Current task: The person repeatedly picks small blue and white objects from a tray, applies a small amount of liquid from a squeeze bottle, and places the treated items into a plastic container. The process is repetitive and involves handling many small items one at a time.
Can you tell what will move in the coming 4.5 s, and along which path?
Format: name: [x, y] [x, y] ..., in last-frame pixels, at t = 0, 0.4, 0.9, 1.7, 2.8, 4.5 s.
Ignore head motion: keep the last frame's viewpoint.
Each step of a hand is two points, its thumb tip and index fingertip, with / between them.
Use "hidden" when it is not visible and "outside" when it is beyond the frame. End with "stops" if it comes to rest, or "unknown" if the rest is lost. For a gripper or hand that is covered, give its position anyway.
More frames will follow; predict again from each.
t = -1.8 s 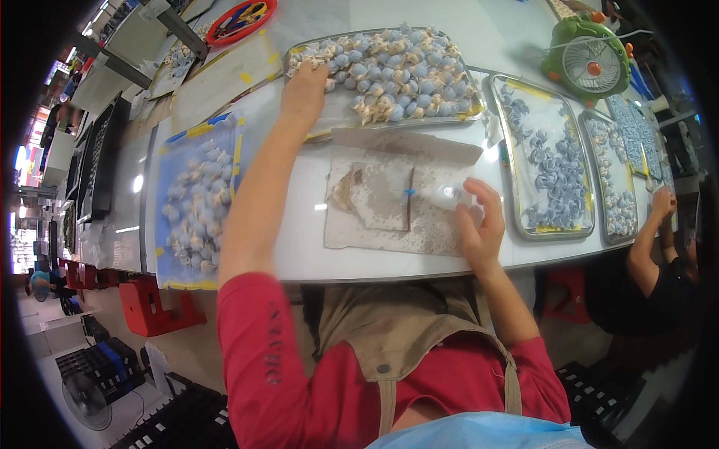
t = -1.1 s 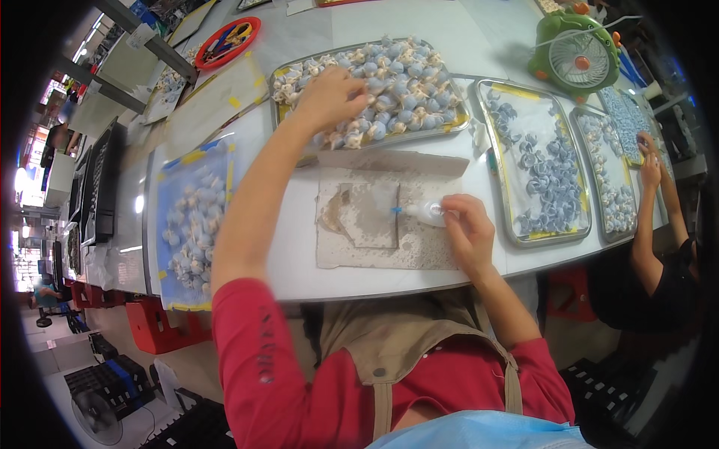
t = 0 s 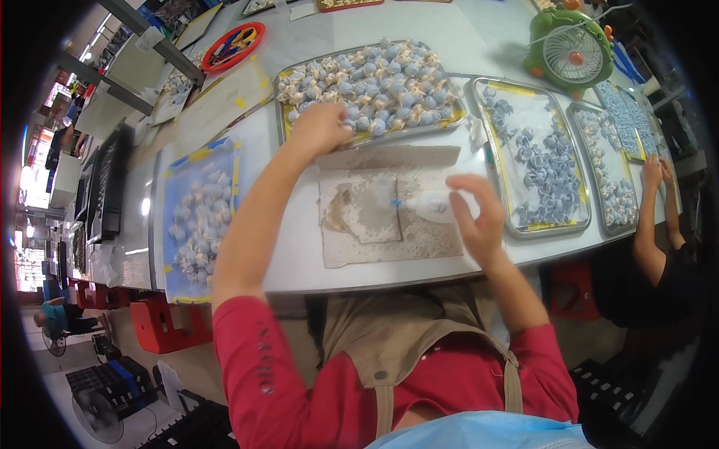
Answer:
clear glue bottle with blue tip: [434, 207] [434, 207] [446, 221] [467, 247] [461, 293] [425, 201]
small blue and cream figurine: [345, 127] [328, 121] [354, 174] [401, 278] [402, 287] [391, 273]
left hand: [347, 134]/[341, 122] [333, 124]/[329, 116] [372, 198]/[381, 187] [402, 287]/[400, 262] [410, 300]/[405, 275] [390, 280]/[388, 258]
right hand: [454, 192]/[451, 181] [378, 129]/[384, 116] [405, 192]/[396, 163] [463, 257]/[470, 239] [451, 297]/[469, 281] [439, 199]/[442, 196]

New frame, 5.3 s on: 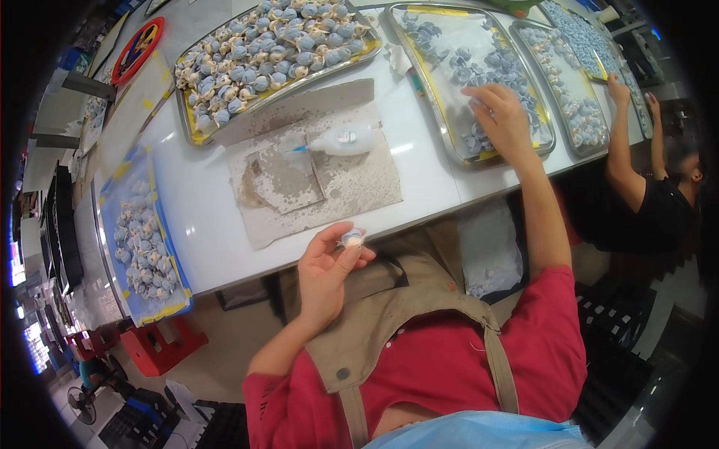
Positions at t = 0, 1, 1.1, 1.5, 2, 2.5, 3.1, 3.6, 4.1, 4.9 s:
small blue shell piece: hidden hidden hidden hidden hidden hidden hidden hidden [474, 113] [422, 172]
right hand: [475, 106]/[469, 93] [476, 103]/[471, 96] [481, 102]/[472, 92] [495, 120]/[465, 110] [499, 114]/[473, 100] [496, 120]/[470, 112] [495, 121]/[472, 108] [494, 127]/[474, 110] [481, 112]/[470, 107] [428, 179]/[417, 170]

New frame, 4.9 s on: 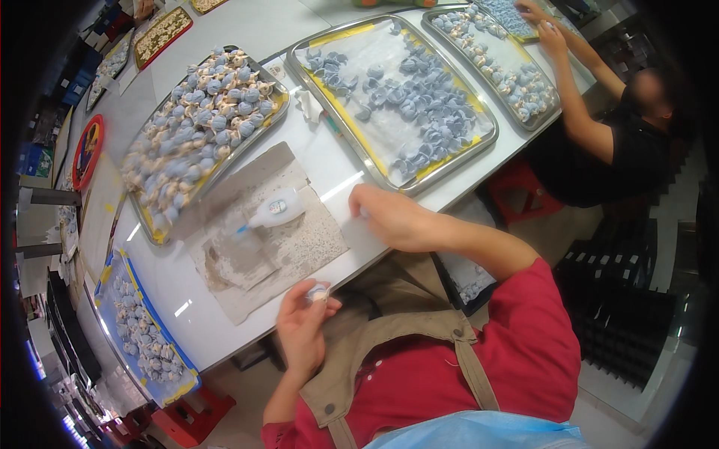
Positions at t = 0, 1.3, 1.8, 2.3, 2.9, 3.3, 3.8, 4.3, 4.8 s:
small blue and cream figurine: hidden [320, 300] [319, 303] [321, 305] [328, 318] [331, 324] [324, 323] stops
small blue shell piece: [363, 212] [337, 306] [322, 303] [323, 305] [329, 318] [332, 325] [324, 323] stops
right hand: [370, 217]/[357, 212] [344, 307]/[337, 295] [341, 307]/[333, 298] [342, 309]/[335, 304] [340, 328]/[306, 299] [338, 333]/[309, 310] [334, 330]/[301, 308] [337, 332]/[300, 309] [333, 326]/[300, 311]

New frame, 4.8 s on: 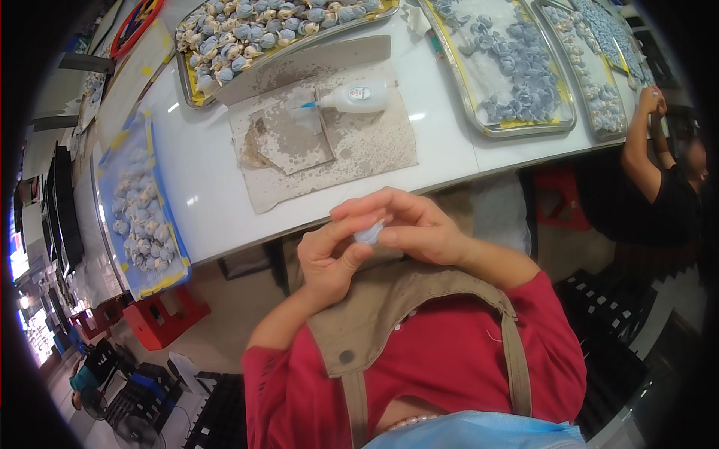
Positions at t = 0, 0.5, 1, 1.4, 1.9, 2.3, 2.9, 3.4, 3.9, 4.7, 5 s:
clear glue bottle with blue tip: [356, 97] [356, 97] [356, 97] [356, 97] [356, 97] [356, 97] [356, 109] [413, 170] [419, 210] [408, 218] [413, 212]
small blue and cream figurine: [368, 233] [364, 218] hidden hidden hidden hidden hidden hidden hidden hidden hidden
small blue shell piece: [368, 235] [364, 219] hidden hidden hidden hidden hidden hidden hidden hidden hidden
small blue and cream figurine: hidden hidden hidden hidden hidden [205, 69] [323, 206] [332, 209] [339, 220] stops
left hand: [370, 252]/[368, 218] [366, 228]/[368, 201] [154, 204]/[139, 190] [117, 178]/[110, 174] [211, 67]/[212, 48] [194, 72]/[197, 60] [330, 212]/[317, 179] [336, 219]/[335, 188] [353, 235]/[337, 203] [353, 238]/[338, 206] [351, 235]/[335, 209]
right hand: [383, 238]/[351, 210] [376, 225]/[346, 196] [391, 125]/[380, 109] [407, 119]/[396, 110] [394, 120]/[386, 108] [396, 108]/[403, 77] [367, 126]/[367, 95] [415, 184]/[421, 158] [415, 222]/[430, 189] [398, 226]/[419, 197] [403, 221]/[424, 193]

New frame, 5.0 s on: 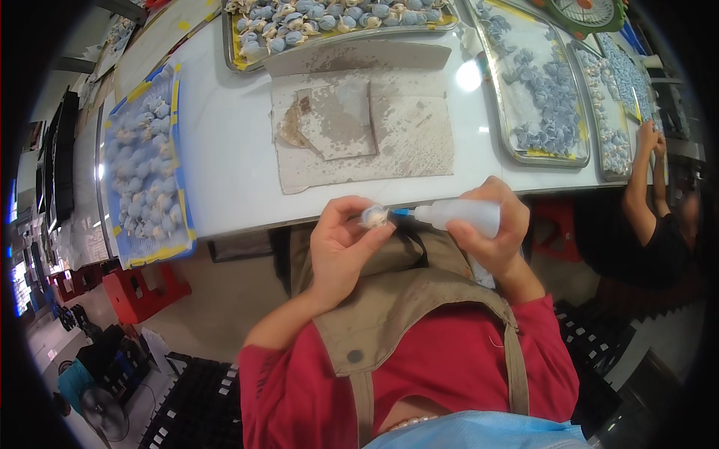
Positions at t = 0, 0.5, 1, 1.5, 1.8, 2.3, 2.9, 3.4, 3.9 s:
clear glue bottle with blue tip: [462, 217] [456, 216] [436, 134] [410, 98] stops
small blue and cream figurine: [375, 217] [376, 216] [363, 207] [365, 204] [376, 206] [385, 208] [382, 205] [382, 208] [385, 212]
small blue shell piece: hidden hidden hidden hidden [501, 73] [460, 136] [389, 210] stops
left hand: [384, 231]/[372, 203] [384, 231]/[371, 203] [366, 221]/[358, 194] [361, 216]/[356, 192] [375, 216]/[371, 192] [388, 223]/[382, 191] [383, 216]/[379, 183] [385, 219]/[382, 193] [388, 227]/[386, 197]
right hand: [443, 225]/[466, 201] [438, 223]/[461, 200] [435, 127]/[443, 120] [484, 83]/[487, 76] [506, 78]/[506, 67] [466, 148]/[464, 122] [400, 223]/[406, 203] [405, 222]/[407, 214] [409, 224]/[410, 215]

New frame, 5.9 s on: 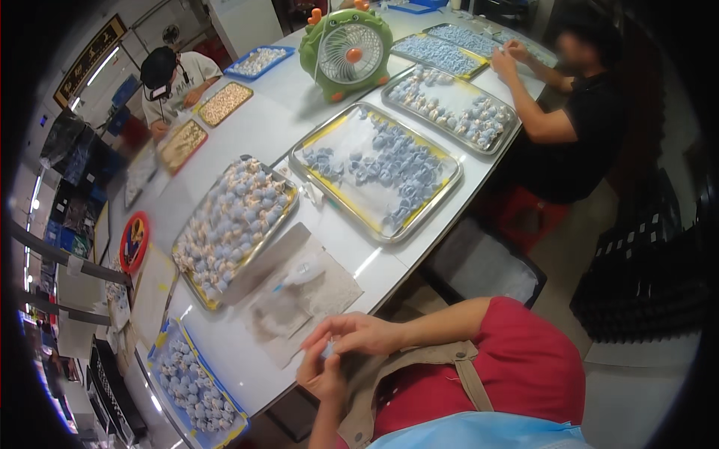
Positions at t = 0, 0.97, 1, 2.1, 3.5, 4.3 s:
clear glue bottle with blue tip: [303, 273] [303, 273] [303, 273] [303, 273] [359, 295] [354, 329]
small blue and cream figurine: hidden hidden hidden [191, 285] [334, 344] [334, 348]
left hand: [333, 356]/[324, 340] [330, 353]/[323, 338] [331, 353]/[323, 338] [193, 292]/[191, 284] [339, 350]/[326, 331] [345, 353]/[330, 336]
right hand: [335, 351]/[310, 343] [340, 356]/[315, 346] [341, 356]/[316, 346] [356, 280]/[349, 277] [366, 305]/[366, 286] [361, 337]/[357, 313]

